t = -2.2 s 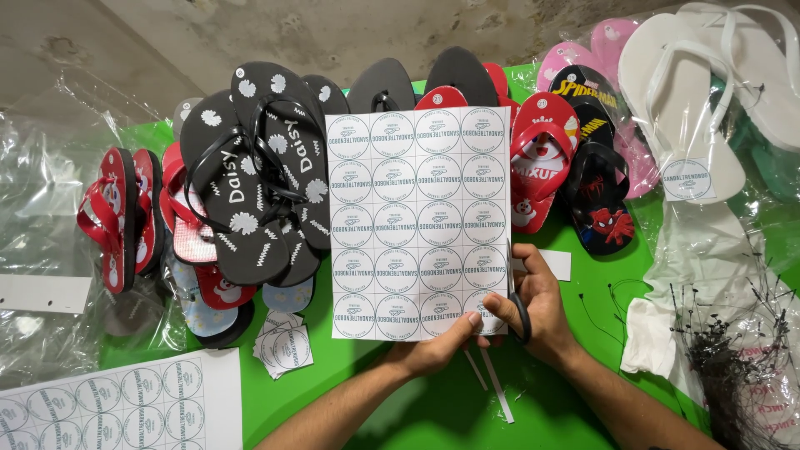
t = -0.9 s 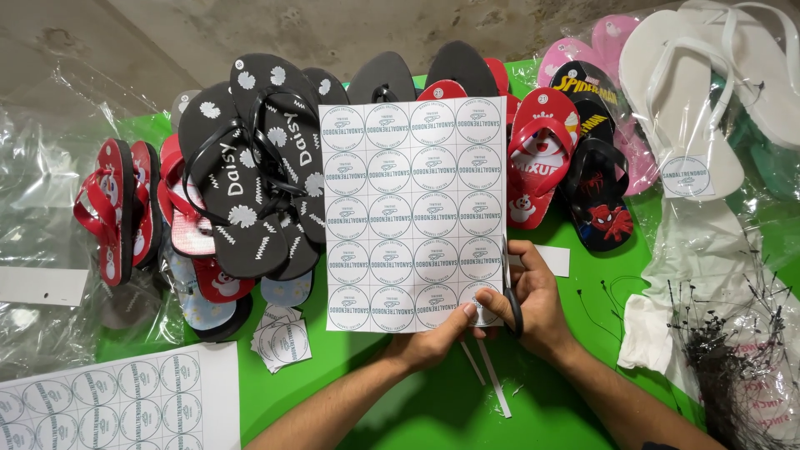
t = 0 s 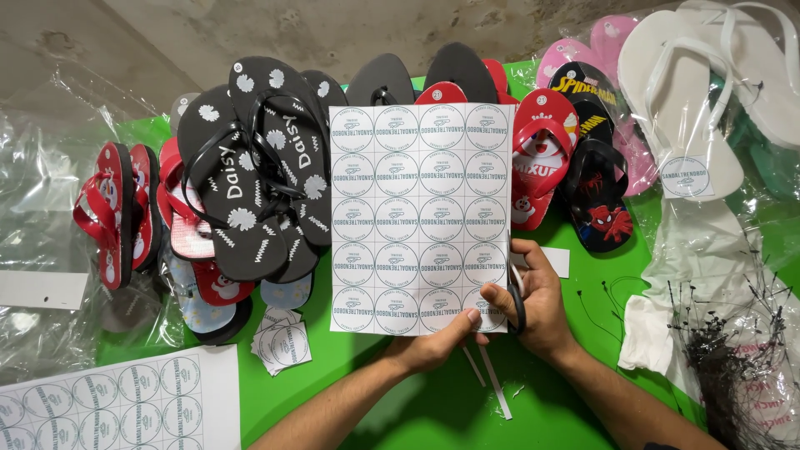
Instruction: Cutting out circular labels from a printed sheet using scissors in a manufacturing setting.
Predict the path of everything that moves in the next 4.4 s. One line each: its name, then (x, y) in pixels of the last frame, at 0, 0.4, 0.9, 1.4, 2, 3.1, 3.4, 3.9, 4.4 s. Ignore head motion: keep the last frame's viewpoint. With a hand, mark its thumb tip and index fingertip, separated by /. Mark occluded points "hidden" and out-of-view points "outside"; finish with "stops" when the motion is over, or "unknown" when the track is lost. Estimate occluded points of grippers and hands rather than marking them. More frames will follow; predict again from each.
printed sheet of round labels: (420, 220) (419, 221) (420, 221) (420, 221) (420, 223) (406, 230) (409, 231) stops
left hand: (476, 311)/(485, 308) (475, 311)/(479, 327) (476, 314)/(484, 319) (478, 312)/(486, 315) (482, 311)/(491, 322) (405, 319)/(449, 314) (407, 314)/(450, 326) (436, 317)/(454, 332) (450, 323)/(461, 323)

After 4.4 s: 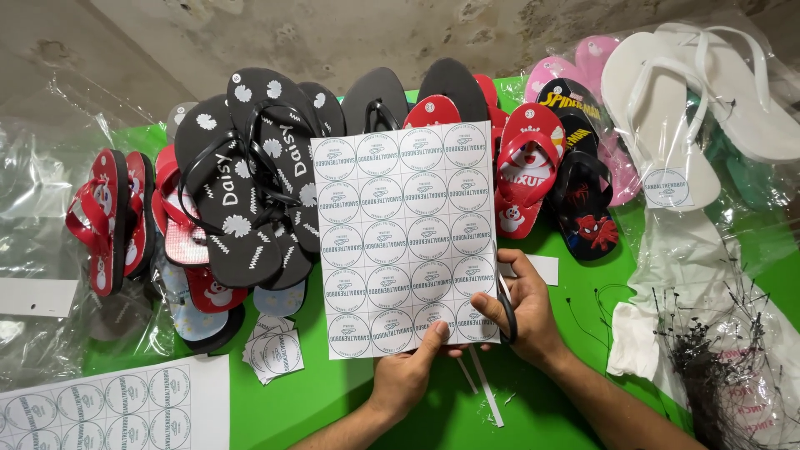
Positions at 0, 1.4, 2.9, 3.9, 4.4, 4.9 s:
printed sheet of round labels: (408, 239) (413, 240) (417, 245) (416, 247) (417, 254) (417, 255)
left hand: (444, 327)/(454, 328) (444, 328)/(459, 343) (447, 334)/(459, 345) (446, 334)/(444, 314) (448, 341)/(438, 310) (448, 341)/(439, 309)

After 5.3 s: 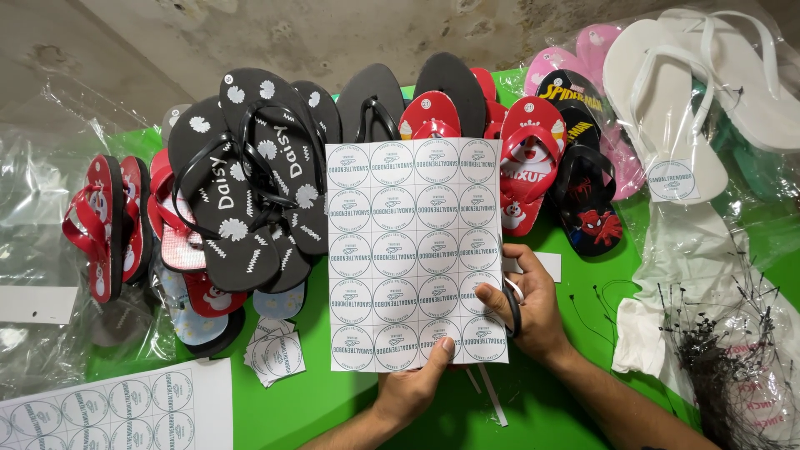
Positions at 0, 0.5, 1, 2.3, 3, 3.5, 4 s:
printed sheet of round labels: (416, 254) (414, 254) (418, 259) (424, 268) (420, 267) (418, 268) (415, 273)

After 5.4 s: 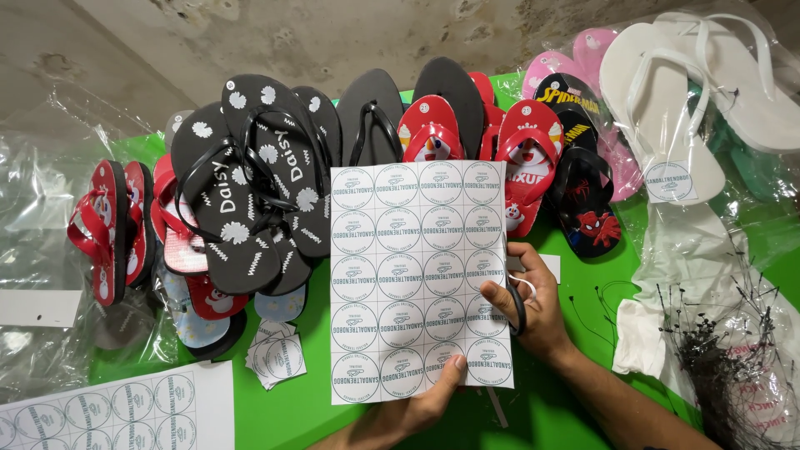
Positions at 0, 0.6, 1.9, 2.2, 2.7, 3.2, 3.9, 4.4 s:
left hand: (462, 361)/(448, 311) (461, 359)/(449, 309) (464, 365)/(451, 315) (463, 365)/(448, 315) (464, 370)/(450, 319) (461, 367)/(442, 322) (463, 371)/(446, 327) (456, 370)/(459, 370)

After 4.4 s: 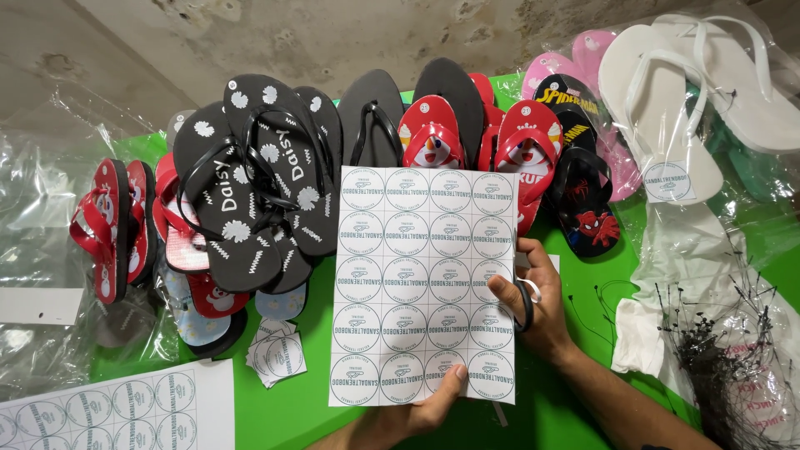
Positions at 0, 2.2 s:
left hand: (456, 370)/(458, 369) (461, 439)/(449, 406)

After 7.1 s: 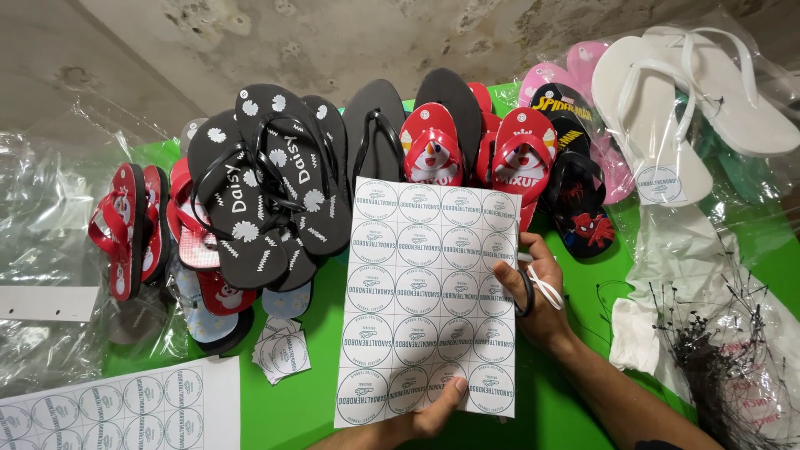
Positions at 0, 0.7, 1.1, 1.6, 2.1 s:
printed sheet of round labels: (431, 300) (433, 306) (411, 345) stops
black-handled scissors: (521, 269) (528, 284) (494, 296) stops
left hand: outside/(449, 406) (475, 405)/(475, 381) (469, 419)/(471, 408) (458, 418)/(467, 414) (458, 428)/(483, 433)
right hand: (494, 260)/(498, 237) (504, 281)/(510, 250) (468, 306)/(475, 272) stops

